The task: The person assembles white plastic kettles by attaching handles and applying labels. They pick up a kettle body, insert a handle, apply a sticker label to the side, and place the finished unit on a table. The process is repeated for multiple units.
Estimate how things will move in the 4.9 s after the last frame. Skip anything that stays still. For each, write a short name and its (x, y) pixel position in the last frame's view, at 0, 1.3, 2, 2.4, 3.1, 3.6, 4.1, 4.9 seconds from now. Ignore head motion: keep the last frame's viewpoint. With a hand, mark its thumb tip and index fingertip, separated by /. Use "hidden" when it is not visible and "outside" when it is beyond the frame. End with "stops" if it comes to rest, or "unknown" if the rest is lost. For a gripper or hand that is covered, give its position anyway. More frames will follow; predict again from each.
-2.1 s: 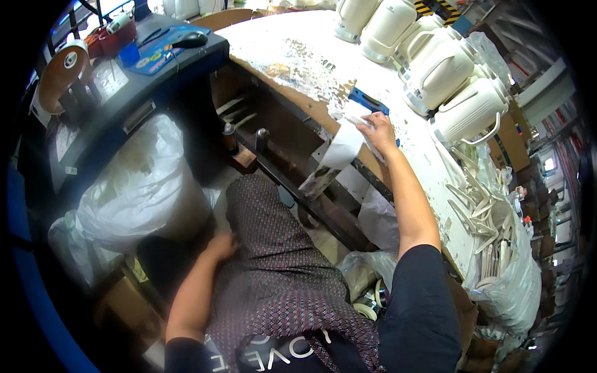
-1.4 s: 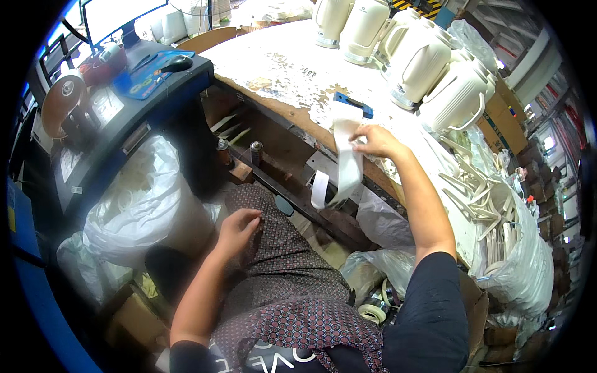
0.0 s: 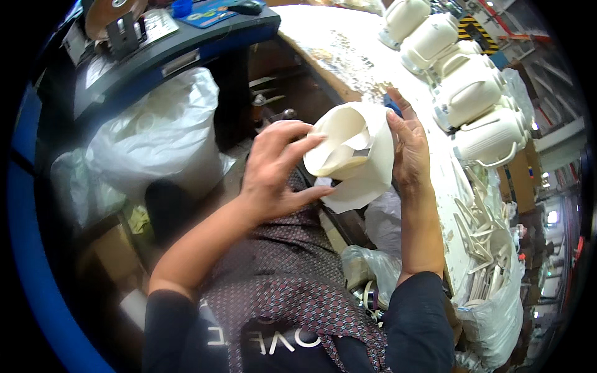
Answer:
white backing strip of labels: (353, 154) (425, 118) (406, 124) (353, 128) (347, 131) (354, 140) (357, 138) (369, 134)
phone in blue case: (391, 103) (391, 103) (391, 103) (391, 103) (391, 103) (391, 103) (394, 105) (400, 95)
left hand: (323, 183)/(322, 138) (443, 88)/(448, 77) (409, 139)/(399, 119) (346, 105)/(354, 105) (352, 121)/(352, 119) (356, 117)/(359, 124) (357, 129)/(358, 130) (391, 109)/(386, 111)
right hand: (391, 113)/(389, 91) (390, 145)/(411, 99) (412, 103)/(411, 95) (392, 152)/(413, 124) (355, 157)/(355, 150) (361, 125)/(352, 122) (398, 98)/(399, 98) (397, 97)/(406, 101)

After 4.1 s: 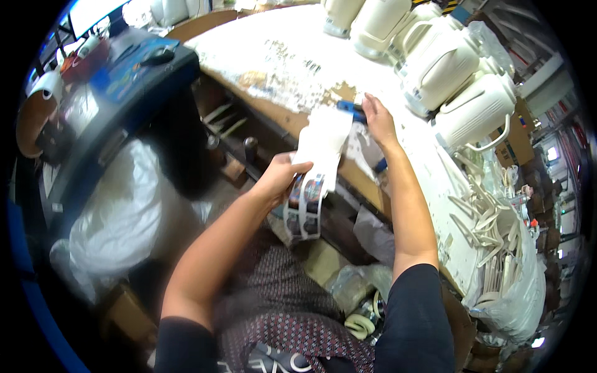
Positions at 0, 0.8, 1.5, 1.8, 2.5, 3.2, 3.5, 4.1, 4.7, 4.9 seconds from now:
white backing strip of labels: (315, 170) (334, 153) stops
phone in blue case: (354, 111) (361, 92) stops
dark sticker label with orange ring: hidden hidden (356, 120) (333, 149) (241, 267) (219, 263) (207, 279) (97, 200) (195, 301) (217, 315)
white plastic kettle body: (159, 370) (159, 370) (159, 370) (159, 370) (159, 370) (159, 370) (185, 371) (78, 318) (166, 260) (172, 256)
left hand: (309, 163)/(313, 161) (353, 114)/(348, 117) (262, 189)/(263, 182) (241, 248)/(244, 243) (251, 275)/(234, 245) (141, 315)/(134, 313) (178, 365)/(167, 365) (159, 353)/(145, 356) (198, 308)/(181, 294) (199, 327)/(189, 302)
right hand: (355, 103)/(358, 100) (356, 99)/(369, 98) (351, 118)/(357, 106) (354, 109)/(363, 102) (265, 263)/(263, 261) (231, 258)/(228, 255) (216, 273)/(213, 269) (121, 274)/(122, 177) (212, 311)/(197, 302) (222, 301)/(223, 297)

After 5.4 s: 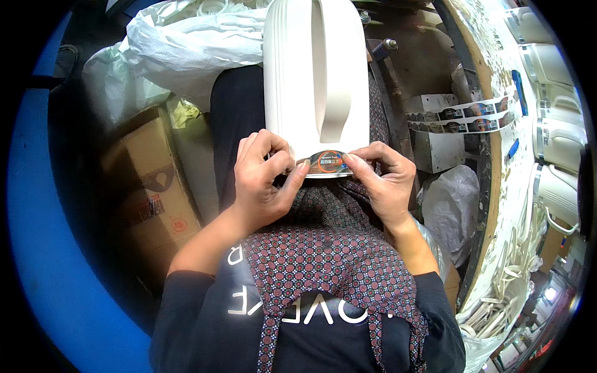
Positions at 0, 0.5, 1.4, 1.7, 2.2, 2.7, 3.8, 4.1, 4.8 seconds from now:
white plastic kettle body: (315, 79) (317, 80) (385, 237) (393, 265) (287, 118) (282, 110) (358, 156) (379, 147) (356, 140)
white sealing ring: hidden hidden hidden hidden hidden outside (386, 140) (383, 134) (361, 127)
left hand: (297, 162)/(284, 171) (290, 162)/(273, 170) (268, 156)/outside (271, 202)/outside (320, 136)/(309, 90) (305, 126)/(281, 121) (355, 215)/(336, 55) (377, 196)/(355, 46) (357, 177)/(346, 137)
right hand: (347, 158)/(351, 158) (350, 147)/(373, 131) (284, 198)/(323, 140) (312, 229)/(363, 164) unknown

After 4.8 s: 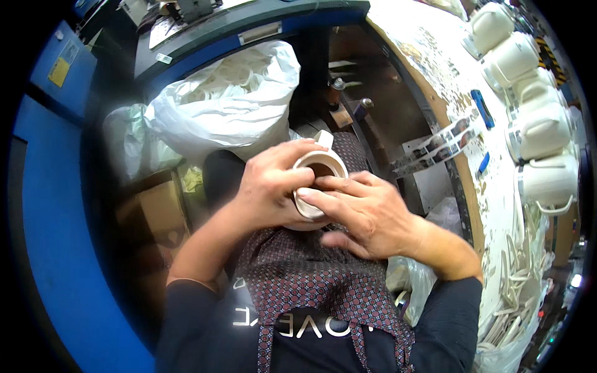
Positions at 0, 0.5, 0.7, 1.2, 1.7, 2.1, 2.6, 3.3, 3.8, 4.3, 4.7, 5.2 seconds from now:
white plastic kettle body: (317, 186) (306, 137) (383, 6) outside outside outside stops
white plastic kettle body: outside outside outside (97, 47) (125, 140) (199, 121) (263, 171) (256, 158) (241, 165) (237, 160) (254, 152) (271, 148)
kettle base with chrome band: hidden hidden hidden hidden hidden hidden (383, 325) (346, 316) (400, 301) (309, 140) (368, 125) (409, 147)
left hand: (325, 214)/(311, 186) (199, 84)/(216, 89) outside (115, 70)/(117, 60) (152, 183)/(158, 168) (159, 182)/(172, 159) (168, 105)/(189, 98) (172, 82)/(186, 77) (145, 127)/(164, 117) (157, 187)/(173, 167) (147, 185)/(159, 161) (144, 166)/(158, 147)
right hand: (328, 238)/(314, 196) (370, 143)/(364, 125) (396, 65)/(385, 55) outside outside (288, 151)/(286, 107) (377, 251)/(384, 240) (348, 324)/(352, 308) (384, 297)/(392, 288) (311, 204)/(345, 155) (344, 177)/(369, 141) (381, 139)/(374, 125)

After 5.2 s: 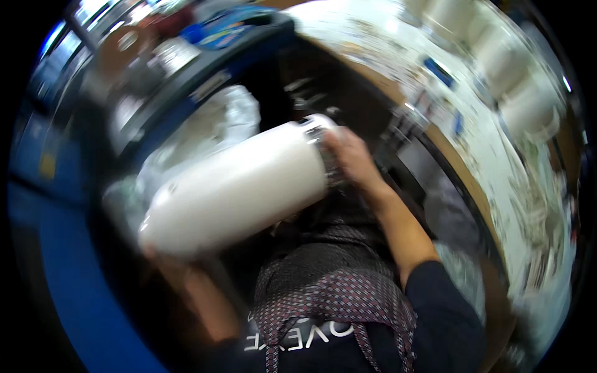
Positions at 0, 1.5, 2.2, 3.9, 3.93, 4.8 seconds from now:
white plastic kettle body: (238, 191) (264, 170) (286, 210) (251, 247) (254, 247) (361, 90)
kettle base with chrome band: (324, 149) hidden hidden hidden hidden (329, 222)
white U-shaped carry handle: hidden (502, 168) (475, 121) (253, 146) (256, 147) (405, 143)
left hand: (145, 239)/(152, 220) (218, 161)/(201, 147) (282, 228)/(257, 219) (250, 186)/(253, 168) (252, 186)/(254, 170) (249, 191)/(253, 173)
right hand: (326, 146)/(321, 134) (514, 159)/(516, 169) (467, 128)/(466, 121) (311, 238)/(290, 210) (314, 237)/(292, 210) (422, 86)/(403, 101)

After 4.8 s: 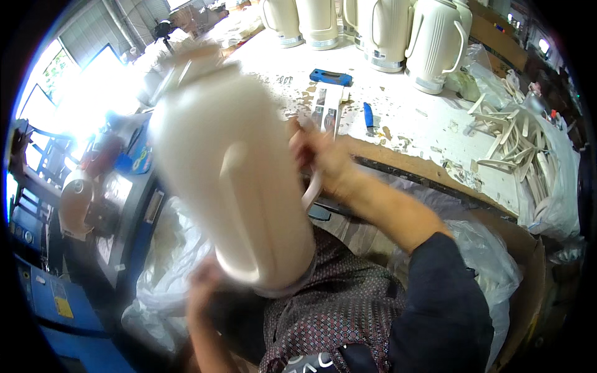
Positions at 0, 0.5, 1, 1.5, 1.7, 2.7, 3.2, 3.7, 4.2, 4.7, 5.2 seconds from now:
white plastic kettle body: (238, 173) (348, 22) (338, 29) stops
kettle base with chrome band: (280, 280) (351, 58) (346, 58) stops
dark sticker label with orange ring: hidden (337, 103) (335, 102) hidden hidden (252, 268) (245, 261) (241, 270) (237, 281) (287, 280) (271, 301)
white plastic kettle body: hidden hidden hidden (217, 371) (217, 371) (232, 366) outside (144, 331) (216, 273) (232, 266) (232, 271)
left hand: (222, 273)/(220, 258) (250, 276)/(254, 276) (263, 279)/(266, 277) (270, 272)/(269, 266) (255, 285)/(251, 282) (216, 363)/(203, 361) (221, 368)/(214, 372) (156, 340)/(152, 356) (256, 309)/(236, 286) (265, 318)/(233, 299) (257, 312)/(257, 319)
right hand: (304, 121)/(295, 145) (334, 19)/(346, 19) (332, 103)/(335, 93) (344, 120)/(339, 115) (340, 182)/(333, 181) (258, 257)/(248, 254) (251, 260)/(247, 256) (185, 270)/(173, 235) (265, 282)/(246, 282) (273, 272)/(272, 269) (274, 291)/(277, 289)

